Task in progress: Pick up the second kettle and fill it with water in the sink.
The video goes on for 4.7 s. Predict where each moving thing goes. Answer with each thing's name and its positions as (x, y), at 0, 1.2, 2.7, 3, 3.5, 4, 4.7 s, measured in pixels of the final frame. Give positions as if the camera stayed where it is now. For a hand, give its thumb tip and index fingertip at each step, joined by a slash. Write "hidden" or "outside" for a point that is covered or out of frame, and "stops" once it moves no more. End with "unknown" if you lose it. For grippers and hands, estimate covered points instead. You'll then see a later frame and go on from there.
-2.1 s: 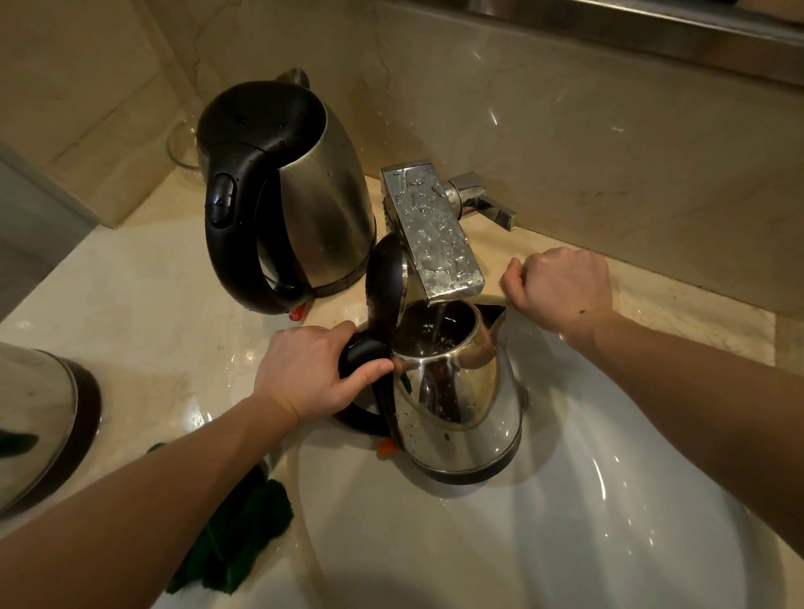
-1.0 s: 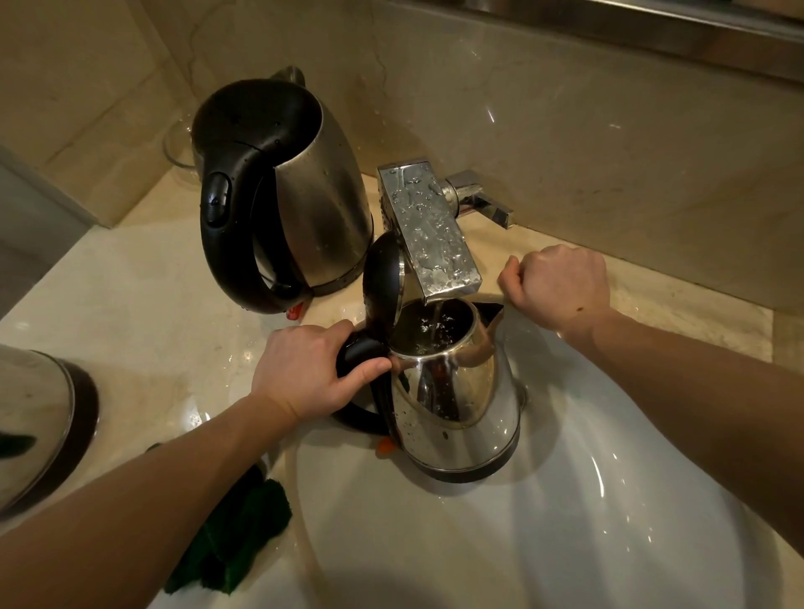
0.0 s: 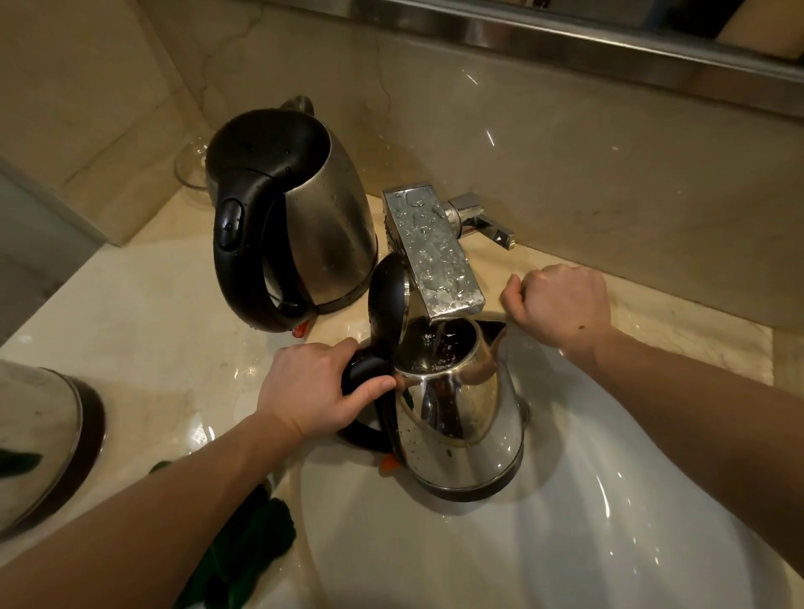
polished steel kettle with black lid: (445, 403) (447, 403) (447, 405) (447, 417) (429, 448) (326, 514) outside
left hand: (390, 369)/(358, 364) (393, 370)/(360, 364) (401, 376)/(368, 358) (407, 399)/(383, 378) (381, 424)/(361, 426) (255, 497)/(235, 489) outside
right hand: (515, 275)/(544, 309) (553, 216)/(508, 239) (515, 320)/(471, 341) (502, 309)/(477, 317) (513, 341)/(454, 345) (475, 338)/(407, 335) outside/(53, 139)

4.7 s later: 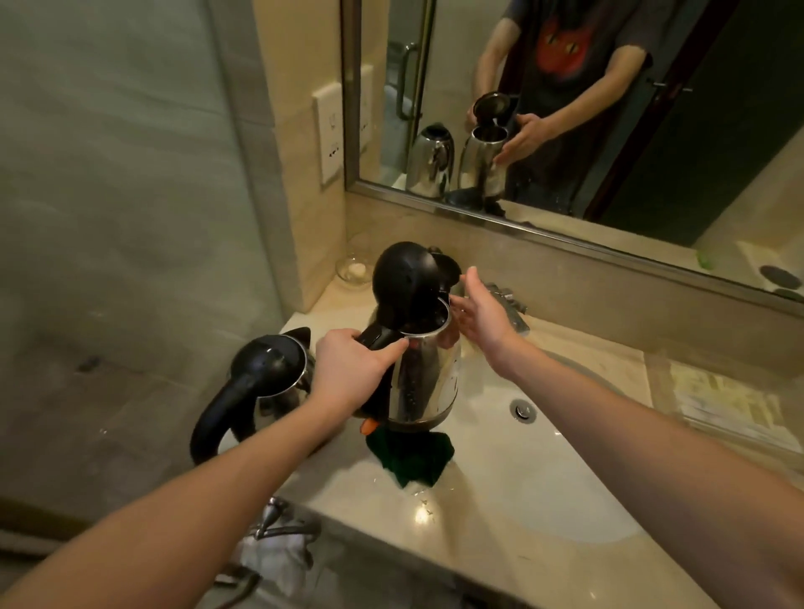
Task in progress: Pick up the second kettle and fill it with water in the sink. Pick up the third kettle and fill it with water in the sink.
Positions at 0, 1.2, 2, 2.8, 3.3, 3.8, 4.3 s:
polished steel kettle with black lid: (418, 364) (372, 336) (359, 315) (356, 314) (349, 299) (352, 316) (352, 316)
brushed steel kettle with black lid: (443, 267) (443, 267) (443, 267) (443, 267) (443, 267) (436, 295) (442, 298)
left hand: (405, 338)/(384, 357) (372, 304)/(358, 319) (367, 302)/(352, 316) (363, 308)/(340, 316) (404, 294)/(378, 285) (435, 282)/(433, 313) (433, 269)/(446, 296)
right hand: (467, 271)/(453, 276) (375, 244)/(375, 264) (363, 245)/(360, 253) (374, 249)/(377, 246) (461, 262)/(468, 247) (489, 276)/(493, 263) (505, 281)/(507, 269)

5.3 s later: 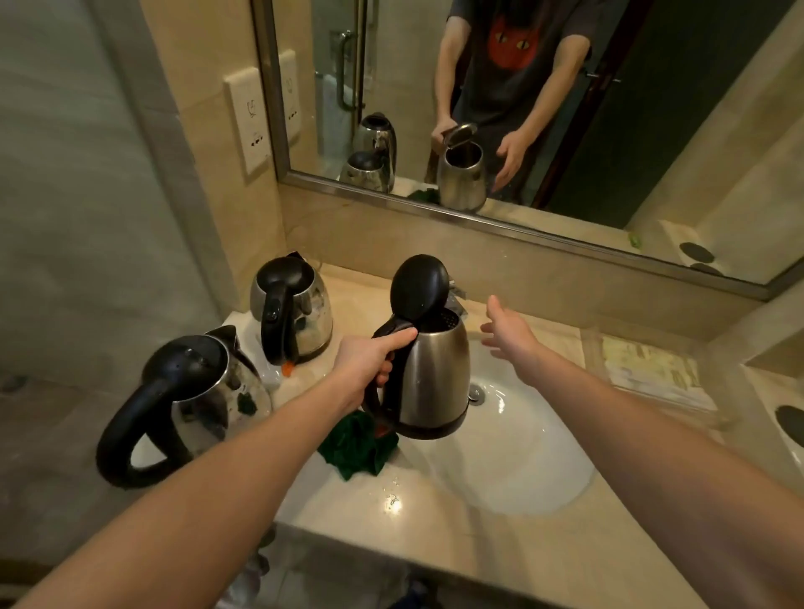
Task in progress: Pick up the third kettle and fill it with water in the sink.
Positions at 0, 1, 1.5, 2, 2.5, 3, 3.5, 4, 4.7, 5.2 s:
brushed steel kettle with black lid: (426, 370) (451, 377) stops
left hand: (415, 333)/(401, 349) (430, 353)/(420, 368) (429, 349)/(421, 361) (430, 348)/(422, 360) (429, 349)/(421, 360) (425, 360)/(419, 366) (428, 356)/(405, 363) stops
right hand: (490, 295)/(483, 312) (475, 298)/(461, 309) (468, 289)/(454, 296) (470, 286)/(457, 295) (469, 286)/(455, 295) (464, 297)/(448, 312) (467, 308)/(461, 322) (471, 321)/(471, 311) (467, 319)/(478, 313) (469, 306)/(487, 327)

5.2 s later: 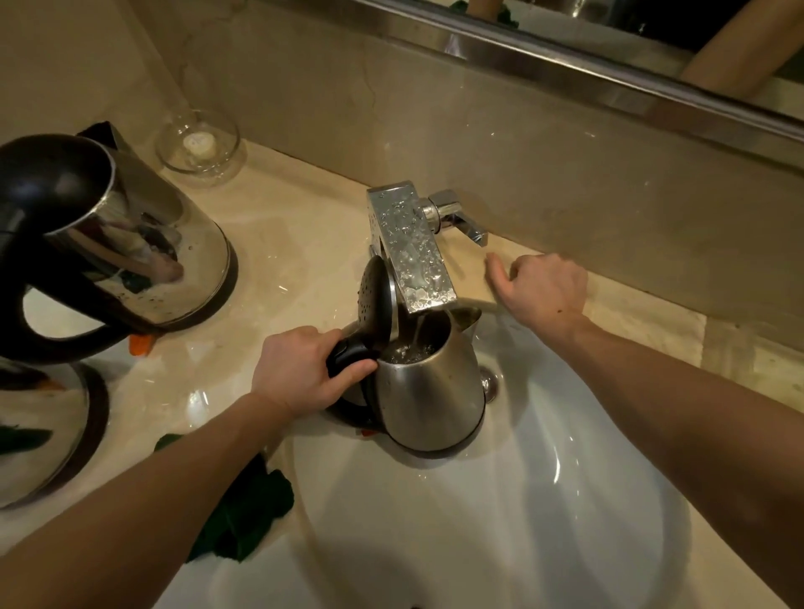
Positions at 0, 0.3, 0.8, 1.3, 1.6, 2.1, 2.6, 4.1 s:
left hand: (371, 351)/(342, 353) (366, 346)/(344, 349) (352, 332)/(340, 350) (351, 331)/(339, 357) (344, 329)/(335, 359) stops

